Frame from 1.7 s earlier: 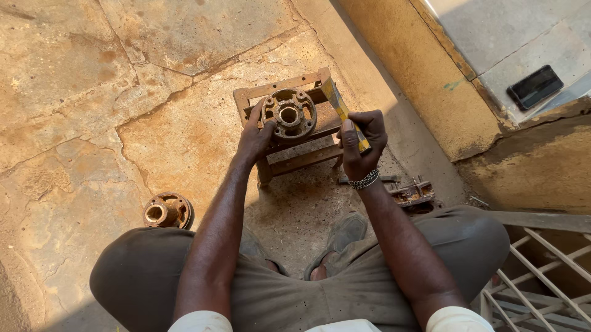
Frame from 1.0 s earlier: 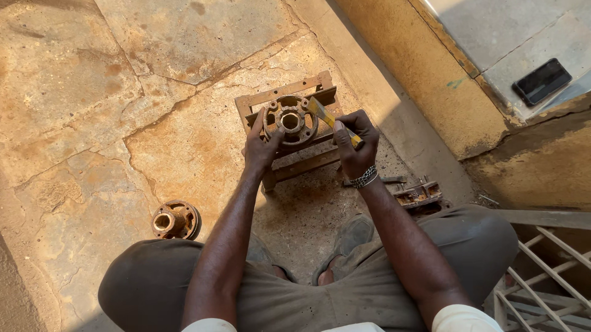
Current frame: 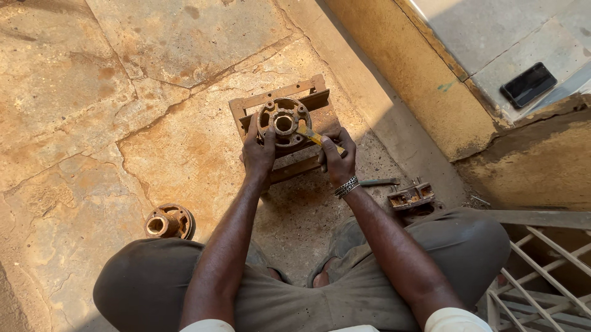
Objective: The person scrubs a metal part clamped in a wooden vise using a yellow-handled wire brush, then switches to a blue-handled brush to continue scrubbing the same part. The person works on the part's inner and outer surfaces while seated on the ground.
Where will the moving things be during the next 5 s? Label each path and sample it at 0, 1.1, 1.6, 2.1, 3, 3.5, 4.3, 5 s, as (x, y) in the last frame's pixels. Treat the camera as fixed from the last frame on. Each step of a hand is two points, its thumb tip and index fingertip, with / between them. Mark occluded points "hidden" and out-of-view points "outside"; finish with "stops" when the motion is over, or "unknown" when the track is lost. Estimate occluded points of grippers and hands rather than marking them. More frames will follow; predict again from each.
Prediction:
yellow flat chisel: (319, 139) (323, 140) (323, 135) (329, 131) (333, 130) (321, 138) (328, 128) (325, 137)
right hand: (330, 130)/(330, 135) (332, 136)/(334, 138) (328, 131)/(327, 133) (325, 143)/(328, 138) (333, 137)/(337, 135) (322, 133)/(325, 137) stops

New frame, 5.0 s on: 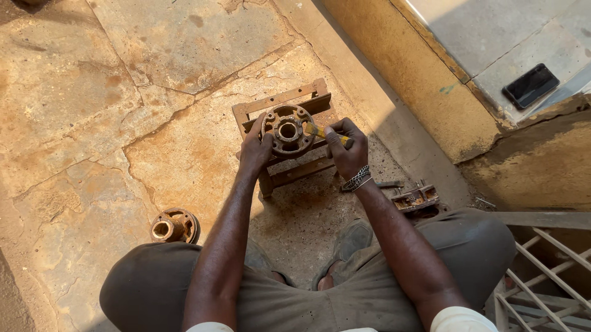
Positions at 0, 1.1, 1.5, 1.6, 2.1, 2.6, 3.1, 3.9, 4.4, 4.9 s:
yellow flat chisel: (326, 134) (324, 135) (331, 129) (356, 114) (332, 131) (318, 136) (347, 119) (328, 132) (351, 119) (323, 138)
left hand: (270, 129)/(262, 107) (274, 129)/(257, 115) (275, 128)/(256, 113) (276, 128)/(256, 112) (274, 130)/(256, 114) (269, 125)/(251, 112) (271, 127)/(260, 108) (268, 126)/(255, 112) (266, 125)/(256, 114) (266, 123)/(259, 109)
right hand: (326, 128)/(330, 133) (336, 125)/(332, 133) (338, 120)/(335, 128) (359, 117)/(353, 123) (348, 122)/(346, 124) (322, 128)/(321, 133) (360, 111)/(350, 118) (334, 125)/(333, 132) (352, 124)/(350, 129) (327, 129)/(331, 135)

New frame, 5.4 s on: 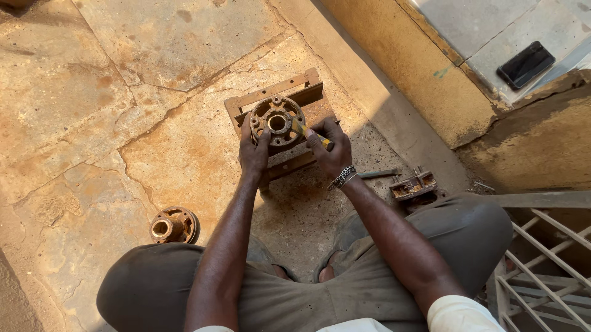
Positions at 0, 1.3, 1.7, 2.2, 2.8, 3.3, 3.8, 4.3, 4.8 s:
yellow flat chisel: (311, 135) (330, 115) (331, 113) (312, 130) (330, 112) (314, 130) (310, 135) (313, 124) (320, 106)
left hand: (268, 129)/(248, 112) (262, 126)/(249, 108) (263, 124)/(249, 106) (262, 125)/(251, 108) (265, 125)/(246, 111) (272, 127)/(252, 114) (258, 118)/(245, 111) (262, 133)/(257, 148) (256, 124)/(248, 113)
right hand: (310, 127)/(314, 129) (330, 124)/(332, 125) (328, 125)/(329, 123) (314, 126)/(318, 130) (330, 117)/(331, 118) (315, 130)/(314, 131) (309, 134)/(313, 131) (310, 122)/(311, 125) (319, 111)/(321, 108)

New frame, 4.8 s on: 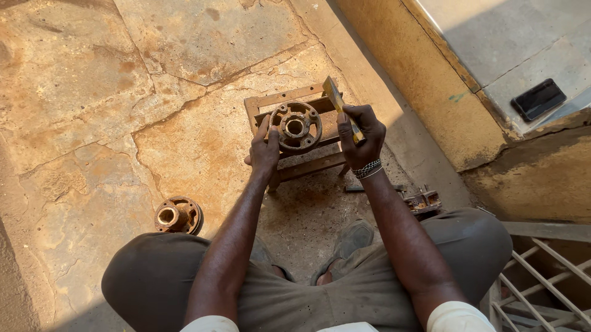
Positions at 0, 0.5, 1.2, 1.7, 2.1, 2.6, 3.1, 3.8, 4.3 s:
round rusty metal hub: (295, 126) (296, 126) (296, 124) (299, 127) (301, 121) (307, 128) (313, 138) (315, 143) (293, 141)
yellow flat chisel: (344, 112) (328, 126) (339, 113) (328, 126) (325, 124) (327, 135) (317, 150) (341, 161) (344, 134)
left hand: (275, 125)/(267, 113) (278, 131)/(268, 122) (280, 125)/(269, 115) (283, 133)/(270, 125) (281, 130)/(267, 127) (285, 131)/(271, 128) (302, 154)/(275, 140) (294, 173)/(253, 140) (275, 147)/(252, 128)
right hand: (342, 117)/(344, 114) (322, 125)/(324, 123) (335, 120)/(339, 115) (326, 125)/(329, 125) (321, 130)/(326, 122) (318, 144)/(326, 132) (315, 176)/(310, 155) (333, 168)/(335, 158) (329, 138)/(336, 125)

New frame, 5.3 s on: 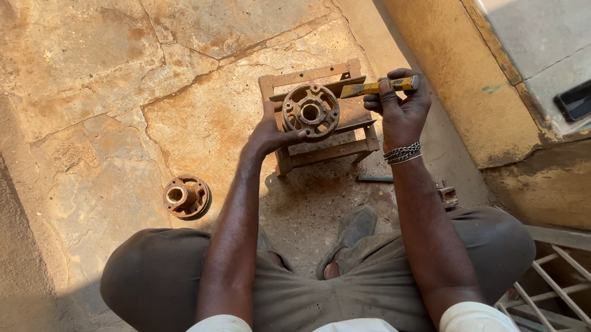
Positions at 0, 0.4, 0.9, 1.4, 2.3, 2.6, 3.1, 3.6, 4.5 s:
yellow flat chisel: (377, 88) (361, 92) (357, 87) (313, 99) (347, 99) (330, 107) (340, 113) (318, 129) (352, 85)
left hand: (307, 136)/(281, 104) (314, 142)/(283, 119) (317, 146)/(286, 98) (311, 142)/(282, 102) (312, 146)/(300, 130) (313, 144)/(297, 125) (312, 146)/(294, 122) (313, 145)/(283, 115) (307, 127)/(282, 106)
right hand: (385, 79)/(392, 75) (364, 85)/(371, 81) (356, 91)/(368, 79) (312, 106)/(321, 97) (337, 108)/(348, 102) (329, 115)/(338, 107) (333, 120)/(342, 111) (318, 123)/(324, 117) (344, 100)/(353, 92)

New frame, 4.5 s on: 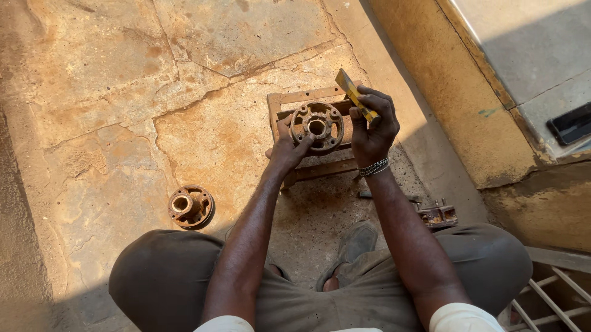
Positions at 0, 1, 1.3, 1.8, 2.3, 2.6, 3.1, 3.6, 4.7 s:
yellow flat chisel: (356, 98) (325, 112) (338, 113) (325, 123) (339, 135) (338, 136) (361, 118) (373, 205) (373, 205)
dark blue-gray metal rod: (409, 198) (409, 198) (409, 198) (409, 198) (409, 198) (409, 198) (409, 198) (394, 192) (420, 160)
right hand: (349, 111)/(357, 104) (324, 111)/(334, 103) (327, 116)/(337, 106) (317, 122)/(325, 111) (326, 126)/(332, 125) (326, 124)/(329, 127) (377, 102)/(363, 113) (372, 184)/(386, 194) (435, 144)/(451, 139)

